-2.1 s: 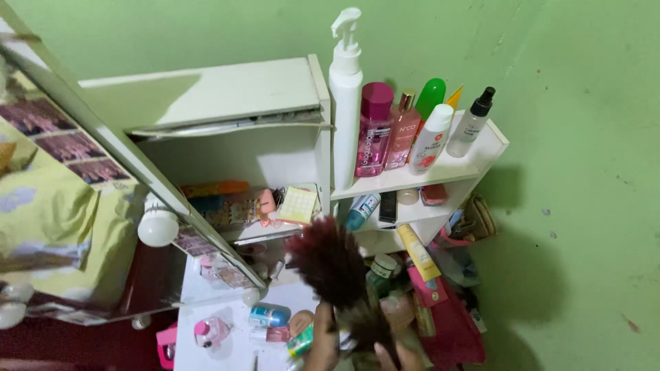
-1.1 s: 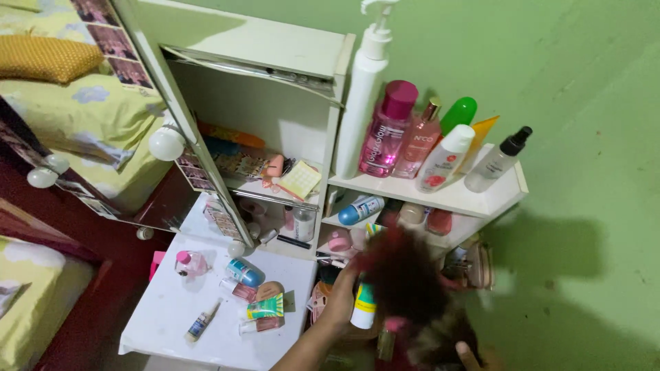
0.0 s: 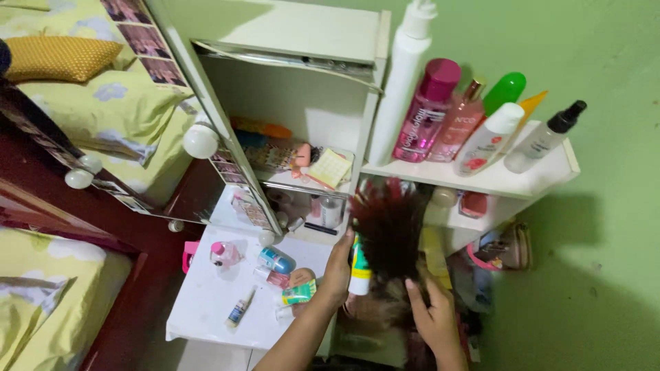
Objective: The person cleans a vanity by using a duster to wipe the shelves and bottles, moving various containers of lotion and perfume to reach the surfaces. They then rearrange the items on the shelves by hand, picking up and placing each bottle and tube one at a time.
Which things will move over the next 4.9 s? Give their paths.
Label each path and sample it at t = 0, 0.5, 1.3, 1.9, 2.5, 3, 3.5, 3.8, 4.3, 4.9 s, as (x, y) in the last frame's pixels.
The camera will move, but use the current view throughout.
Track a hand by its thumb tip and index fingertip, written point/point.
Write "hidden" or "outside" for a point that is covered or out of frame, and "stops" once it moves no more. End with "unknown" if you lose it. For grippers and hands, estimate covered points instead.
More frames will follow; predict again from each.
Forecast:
feather duster: (390, 253) (354, 264) (354, 275) (460, 259) (420, 260) (420, 254) (363, 250) (346, 244) (336, 266) (379, 269)
green tube with yellow stripes: (360, 264) (328, 266) (361, 221) (400, 271) (408, 307) (403, 306) (352, 296) (325, 289) (316, 295) (339, 262)
left hand: (351, 237)/(365, 237) (316, 238)/(331, 229) (345, 257)/(352, 246) (394, 261)/(409, 260) (387, 276)/(393, 268) (382, 274)/(393, 273) (347, 278)/(350, 261) (331, 277)/(337, 262) (301, 257)/(318, 255) (328, 235)/(353, 236)
right hand: (407, 285)/(409, 267) (375, 292)/(379, 273) (397, 310)/(391, 283) (476, 302)/(479, 281) (444, 308)/(446, 285) (438, 302)/(447, 282) (384, 293)/(387, 272) (360, 290)/(365, 266) (357, 306)/(364, 284) (408, 317)/(410, 293)

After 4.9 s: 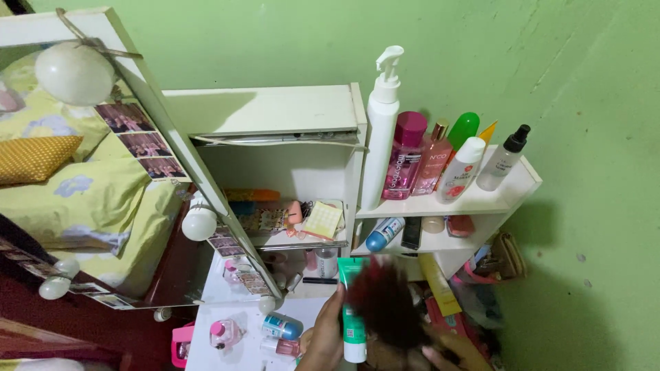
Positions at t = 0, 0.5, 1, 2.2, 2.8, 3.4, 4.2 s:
feather duster: (390, 311) (399, 296) (392, 295) (383, 322) (377, 318) (395, 295) (388, 295)
green tube with yellow stripes: (353, 311) (360, 306) (360, 312) (362, 275) (357, 272) (355, 299) (353, 298)
left hand: (337, 286)/(360, 282) (348, 280)/(370, 281) (346, 287)/(365, 284) (348, 286)/(368, 280) (341, 287)/(361, 274) (340, 273)/(363, 264) (340, 273)/(362, 269)
right hand: (430, 356)/(425, 329) (438, 340)/(433, 318) (434, 333)/(426, 311) (446, 332)/(443, 309) (436, 344)/(422, 317) (435, 339)/(423, 312) (432, 330)/(419, 303)

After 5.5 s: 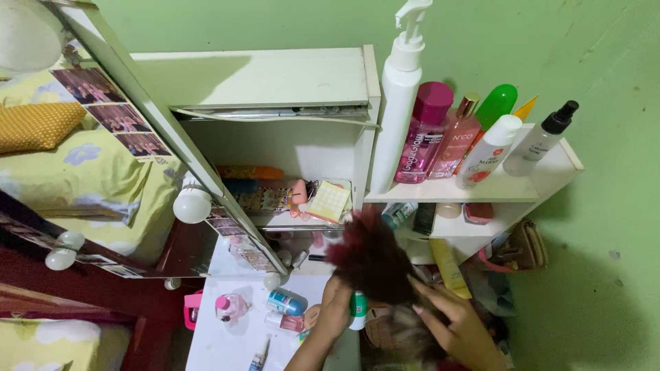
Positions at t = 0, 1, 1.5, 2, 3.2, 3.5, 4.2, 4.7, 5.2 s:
feather duster: (379, 273) (397, 270) (410, 284) (400, 286) (374, 272) (378, 266) (338, 288) (320, 300) (321, 297)
green tube with yellow stripes: (358, 304) (358, 289) (354, 273) (344, 276) (340, 293) (332, 282) (289, 242) (317, 247) (317, 249)
left hand: (351, 280)/(362, 267) (352, 276)/(361, 253) (359, 288)/(356, 252) (359, 288)/(354, 253) (328, 269)/(342, 265) (316, 264)/(336, 263) (291, 257)/(307, 238) (298, 271)/(309, 253) (299, 281)/(306, 267)
right hand: (420, 307)/(415, 276) (431, 305)/(430, 278) (451, 322)/(445, 289) (445, 321)/(434, 281) (410, 312)/(406, 279) (407, 308)/(406, 277) (377, 322)/(371, 290) (372, 332)/(353, 296) (372, 325)/(353, 290)

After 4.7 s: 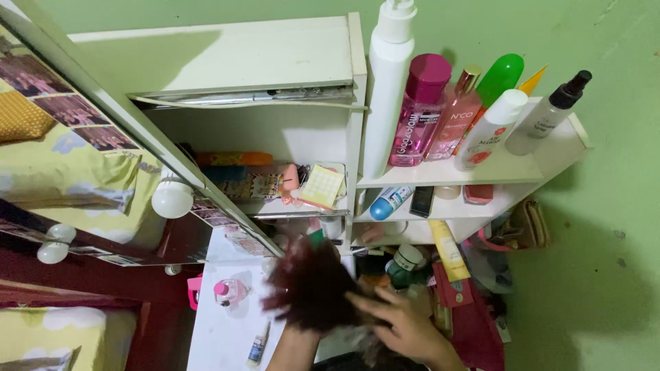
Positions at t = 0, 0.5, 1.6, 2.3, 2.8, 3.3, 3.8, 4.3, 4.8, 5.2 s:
feather duster: (320, 294) (321, 290) (380, 249) (313, 276) (335, 265) stops
green tube with yellow stripes: (316, 239) (318, 238) (339, 275) (347, 272) (380, 274) (528, 209) (532, 134) (528, 135) (519, 137) (516, 139)
orange tube: (532, 82) (532, 82) (532, 82) (532, 82) (532, 82) (532, 82) (532, 82) (532, 82) (553, 99) (539, 90)
left hand: (297, 265)/(308, 245) (299, 272)/(307, 257) (325, 256)/(346, 248) (335, 264)/(346, 245) (397, 282)/(368, 250) (496, 257)/(500, 206) (527, 220)/(515, 168) (525, 218)/(514, 168) (543, 72)/(561, 54) (527, 72)/(530, 72)
right hand: (373, 327)/(353, 292) (373, 320)/(353, 285) (396, 279)/(399, 252) (354, 317)/(347, 293) (392, 300)/(398, 271) (501, 224)/(522, 205) (511, 171)/(538, 146) (509, 171)/(533, 144) (507, 170)/(529, 146) (506, 168)/(527, 144)

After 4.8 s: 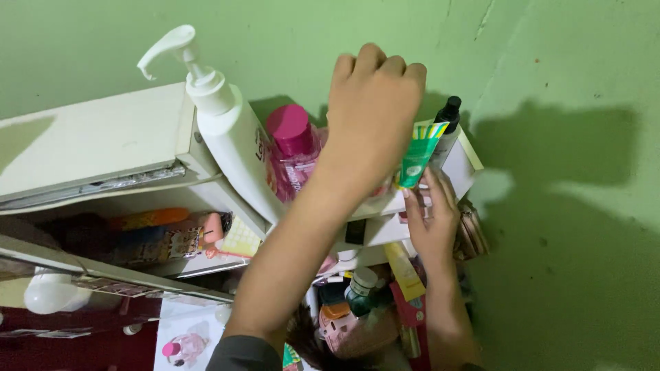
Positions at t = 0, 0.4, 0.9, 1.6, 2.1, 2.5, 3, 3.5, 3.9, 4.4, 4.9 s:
feather duster: (307, 335) (307, 335) (307, 335) (307, 335) (307, 335) (307, 335) (307, 335) (307, 335) (307, 335) (307, 335) (264, 296)
orange tube: (421, 125) (418, 112) (419, 108) (409, 112) stops
small green spray bottle: hidden hidden hidden hidden hidden hidden (373, 304) (382, 307) (387, 303) (329, 312) (281, 320)
left hand: (399, 102)/(410, 84) (398, 97)/(400, 97) (409, 93)/(416, 88) (403, 118)/(407, 95) (324, 286)/(323, 276) (313, 335)/(311, 321) (316, 351)/(316, 336) (320, 350)/(319, 335) (339, 344)/(338, 322) (332, 327)/(331, 307) (270, 316)/(291, 305)
right hand: (411, 191)/(424, 165) (408, 189)/(422, 164) (407, 188)/(423, 162) (409, 197)/(432, 168) (395, 259)/(403, 232) (376, 305)/(379, 284) (364, 311)/(380, 285) (373, 312)/(380, 300) (398, 303)/(403, 296) (346, 289)/(337, 287) (333, 351)/(337, 330)

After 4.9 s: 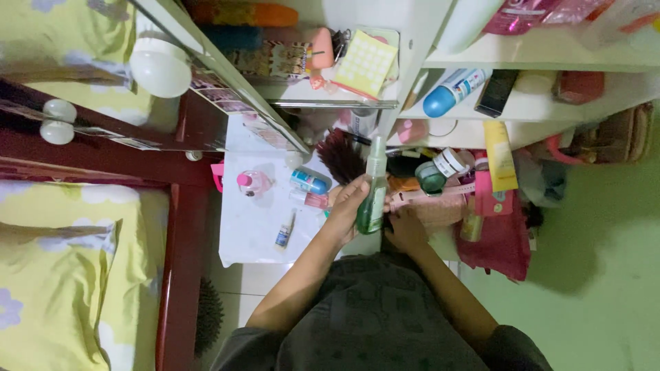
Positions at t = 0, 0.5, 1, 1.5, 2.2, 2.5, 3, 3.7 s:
feather duster: (345, 165) (415, 186) (406, 195) (360, 159) (350, 161) (351, 166) (363, 175) (319, 194)
small green spray bottle: (373, 191) (364, 178) (349, 174) (350, 219) (330, 189) (325, 184) (326, 170) hidden
left hand: (364, 184)/(383, 178) (358, 173)/(369, 159) (351, 171)/(342, 158) (328, 171)/(323, 156) (310, 189)/(313, 165) (308, 188)/(325, 163) (302, 174)/(329, 152) (295, 164)/(319, 133)
right hand: (386, 230)/(394, 214) (442, 247)/(435, 244) (433, 262)/(429, 260) (402, 239)/(416, 242) (401, 241)/(417, 243) (400, 247)/(420, 253) (411, 253)/(430, 261) (400, 257)/(412, 257)

